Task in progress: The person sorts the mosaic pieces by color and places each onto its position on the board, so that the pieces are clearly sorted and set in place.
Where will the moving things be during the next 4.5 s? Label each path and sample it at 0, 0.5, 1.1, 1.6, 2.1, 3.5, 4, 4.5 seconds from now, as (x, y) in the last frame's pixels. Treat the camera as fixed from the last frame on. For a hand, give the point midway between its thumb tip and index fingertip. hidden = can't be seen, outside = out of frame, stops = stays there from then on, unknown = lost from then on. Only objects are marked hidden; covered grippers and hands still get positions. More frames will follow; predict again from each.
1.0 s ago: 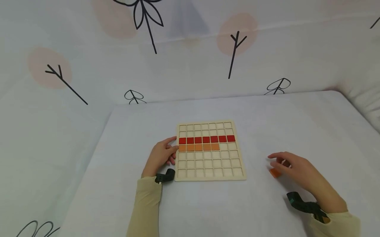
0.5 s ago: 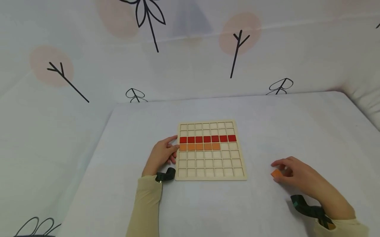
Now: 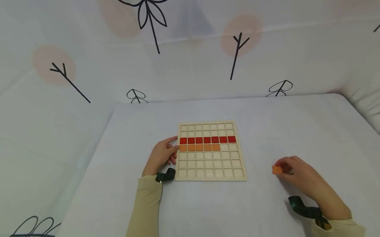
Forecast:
orange square mosaic tile: (277, 170) (276, 168) (274, 163) (272, 164) (263, 160) (233, 148) (229, 146) (227, 146)
right hand: (281, 173) (281, 170) (278, 165) (278, 162) (269, 158) (240, 146) (237, 146) (235, 147)

